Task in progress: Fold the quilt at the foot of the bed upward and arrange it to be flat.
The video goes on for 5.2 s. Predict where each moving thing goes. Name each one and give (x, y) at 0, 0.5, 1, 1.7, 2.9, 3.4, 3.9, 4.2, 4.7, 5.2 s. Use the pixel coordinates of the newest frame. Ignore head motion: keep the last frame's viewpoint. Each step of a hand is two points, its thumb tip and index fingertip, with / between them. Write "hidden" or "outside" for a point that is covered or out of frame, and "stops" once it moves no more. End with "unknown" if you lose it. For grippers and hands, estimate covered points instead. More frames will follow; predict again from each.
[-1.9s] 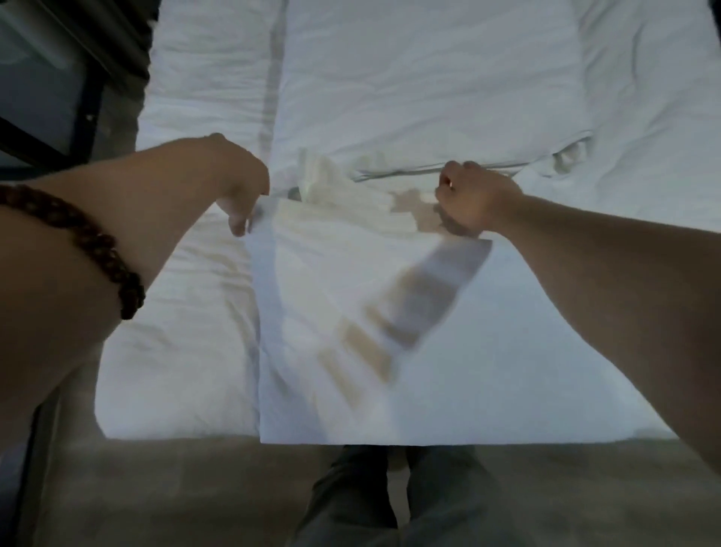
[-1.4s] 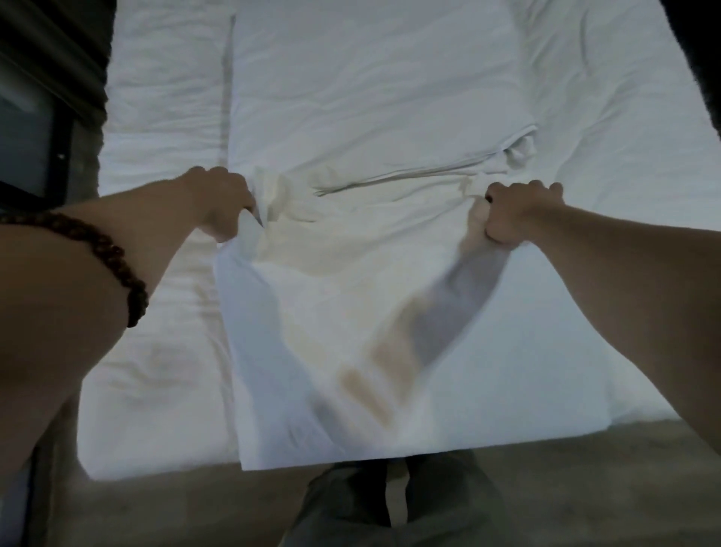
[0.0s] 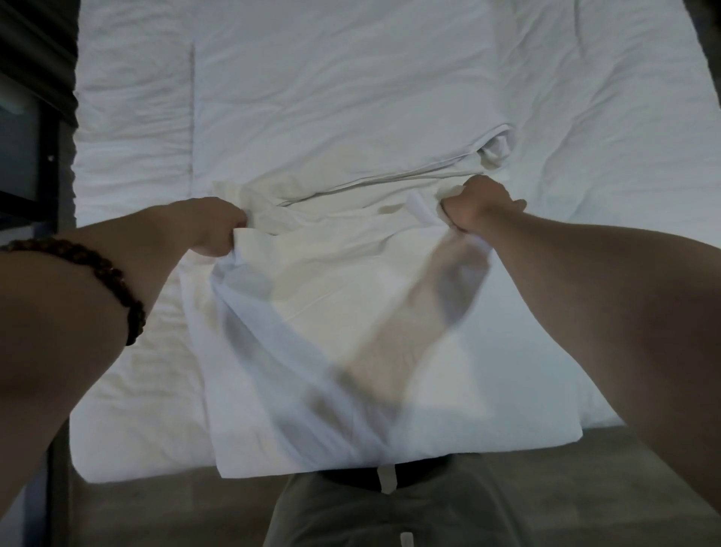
white folded quilt: (360, 209) (370, 212) (366, 216) (372, 237) (364, 264) (362, 196) (359, 108) (361, 151) stops
left hand: (228, 242)/(239, 235) (251, 226)/(271, 206) (269, 226)/(257, 207) (239, 424)/(216, 450) unknown
right hand: (452, 205)/(465, 202) (548, 141)/(564, 127) (468, 186)/(483, 161) (536, 364)/(564, 375) outside unknown

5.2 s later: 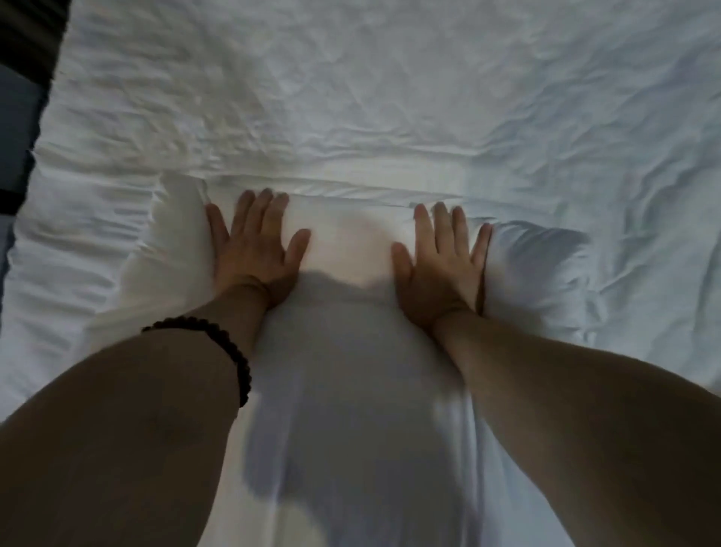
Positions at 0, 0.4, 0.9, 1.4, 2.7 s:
white folded quilt: (360, 367) (360, 367) (360, 367) (355, 338) (357, 386)
left hand: (300, 230)/(279, 195) (309, 229)/(290, 197) (254, 216)/(249, 184) (273, 190)/(259, 185) (204, 296)/(198, 298)
right hand: (399, 247)/(422, 210) (394, 243)/(418, 207) (465, 243)/(505, 211) (467, 227)/(485, 208) (514, 365)/(514, 355)

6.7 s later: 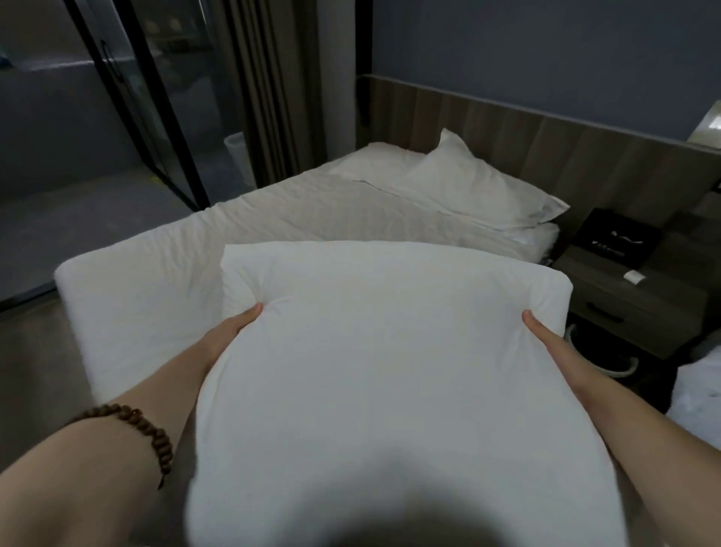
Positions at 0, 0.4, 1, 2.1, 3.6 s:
white folded quilt: (400, 395) (452, 312) (462, 247) (437, 255) (429, 256)
white pillow: (484, 189) (484, 189) (484, 189) (484, 189) (516, 145)
left hand: (263, 301)/(264, 317) (368, 230)/(360, 251) (401, 199)/(395, 220) (431, 221)/(415, 223) (482, 147)/(471, 163)

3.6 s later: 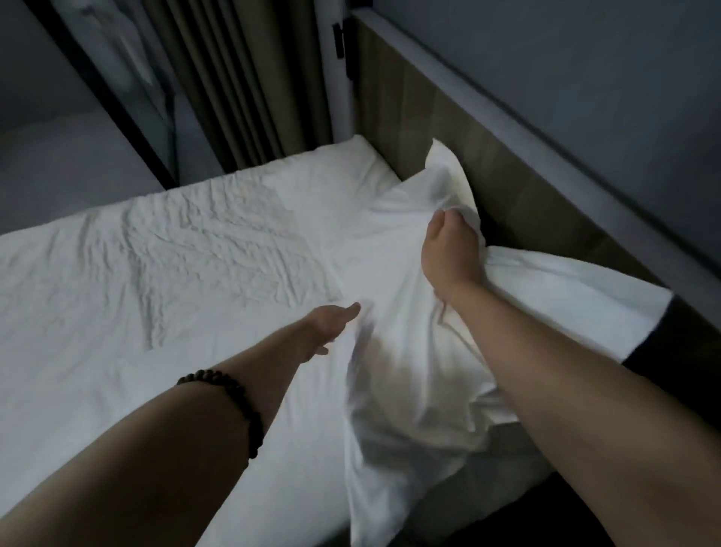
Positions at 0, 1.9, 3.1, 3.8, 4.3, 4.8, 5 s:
white pillow: (451, 327) (2, 412) stops
white pillow: (327, 192) (327, 192) (393, 249) (335, 235) (344, 294) (216, 309) (103, 314)
left hand: (361, 306)/(346, 318) (126, 405)/(122, 370) (311, 398)/(295, 359) (225, 256)/(252, 283) (221, 271)/(214, 239) outside outside
right hand: (444, 210)/(439, 229) (198, 361)/(182, 372) (355, 298)/(350, 303) (262, 224)/(267, 241) (324, 255)/(341, 288) (160, 377)/(166, 381) (10, 391)/(12, 405)

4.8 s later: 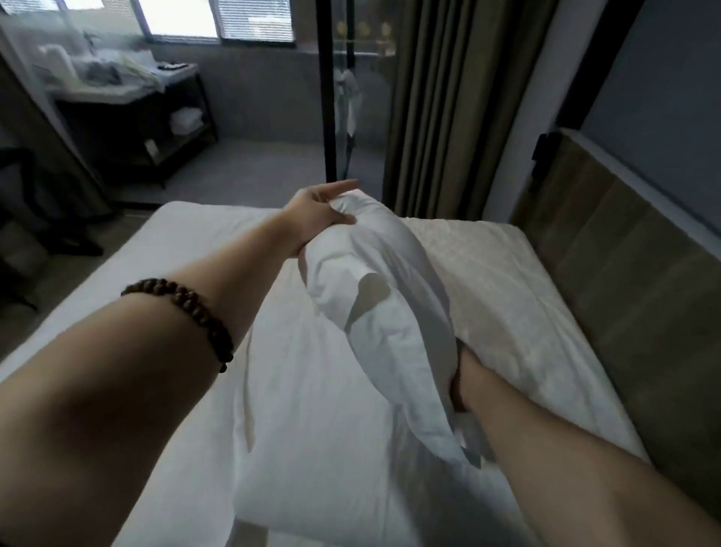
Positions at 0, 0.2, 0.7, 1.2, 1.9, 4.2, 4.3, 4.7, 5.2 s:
white folded quilt: (355, 451) (355, 451) (355, 451) (355, 451) (394, 447) (521, 321) stops
white pillow: (383, 316) (307, 285) (165, 374) (165, 374) (165, 374) (165, 374) (165, 374) (165, 374) (179, 394)
left hand: (355, 224)/(358, 185) (220, 208)/(223, 162) (59, 390)/(46, 365) (313, 362)/(292, 361) (316, 368)/(291, 395) (442, 336)/(422, 322) (393, 338)/(373, 326) (132, 383)/(104, 390) (51, 412)/(7, 444)
right hand: (428, 340)/(417, 346) (354, 304)/(339, 315) (218, 388)/(233, 391) (422, 380)/(442, 378) (475, 389)/(495, 422) unknown

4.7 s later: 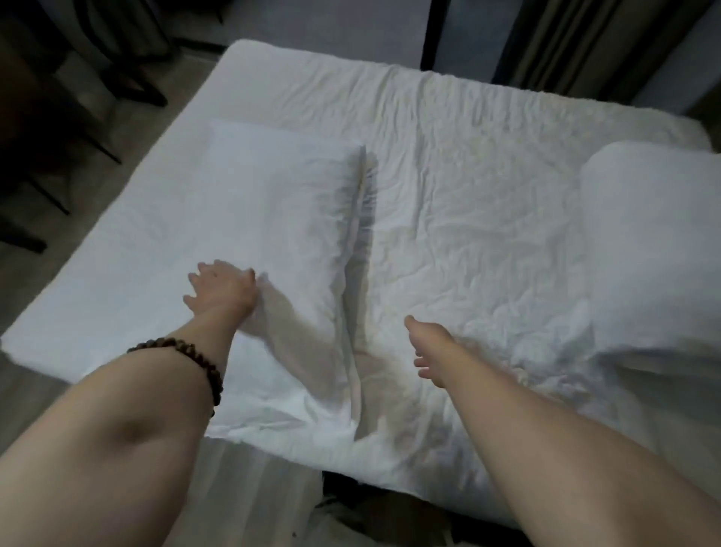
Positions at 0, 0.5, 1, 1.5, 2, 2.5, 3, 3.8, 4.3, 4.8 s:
white pillow: (369, 219) (369, 219) (369, 219) (369, 219) (369, 219) (369, 219) (369, 219) (308, 268) (645, 115) outside
white pillow: (276, 271) (250, 272) (382, 212) outside outside stops
left hand: (250, 270)/(220, 270) (172, 284)/(135, 305) (316, 150)/(305, 157) outside outside/(703, 219) (467, 259)/(423, 238) (223, 329)/(195, 339) (243, 244)/(234, 243) outside/(698, 19) outside
right hand: (406, 318)/(413, 339) (282, 310)/(319, 300) (495, 182)/(482, 164) outside outside (644, 238)/(635, 221) (333, 319)/(346, 316) (355, 236)/(354, 227) outside outside

